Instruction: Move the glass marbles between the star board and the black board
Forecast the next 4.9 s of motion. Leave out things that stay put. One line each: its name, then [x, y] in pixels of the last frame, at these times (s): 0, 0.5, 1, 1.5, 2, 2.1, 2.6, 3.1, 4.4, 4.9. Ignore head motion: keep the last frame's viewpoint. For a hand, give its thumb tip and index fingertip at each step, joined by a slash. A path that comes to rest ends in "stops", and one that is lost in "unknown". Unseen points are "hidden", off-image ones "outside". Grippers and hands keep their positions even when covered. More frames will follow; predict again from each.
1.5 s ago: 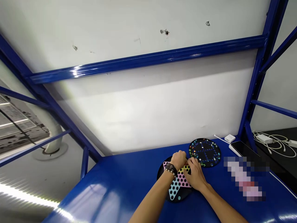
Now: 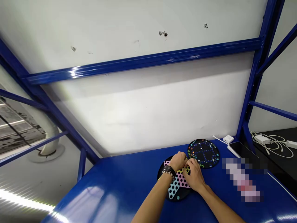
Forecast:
left hand: [186, 160]/[185, 162] [190, 151]/[189, 154] [195, 153]/[197, 148] [183, 160]/[184, 159] [191, 163]/[188, 164] [191, 163]/[188, 164] [197, 154]/[196, 154] [174, 154]/[176, 153] [166, 175]/[166, 166] [165, 174]/[166, 168]
right hand: [186, 169]/[185, 170] [185, 169]/[184, 169] [185, 171]/[182, 166] [180, 178]/[185, 185] [181, 177]/[186, 184] [180, 177]/[186, 184] [182, 179]/[185, 184] [182, 175]/[185, 181] [184, 170]/[182, 165] [201, 159]/[199, 159]

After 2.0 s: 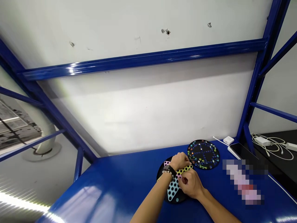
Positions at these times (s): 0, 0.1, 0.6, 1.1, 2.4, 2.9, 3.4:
left hand: [191, 164]/[188, 165] [191, 164]/[188, 165] [197, 155]/[196, 155] [174, 154]/[176, 153] [165, 176]/[166, 167] stops
right hand: [180, 178]/[186, 186] [180, 178]/[186, 186] [181, 179]/[185, 185] [182, 176]/[185, 182] [184, 171]/[182, 166] [201, 160]/[199, 159] [199, 161]/[198, 161]

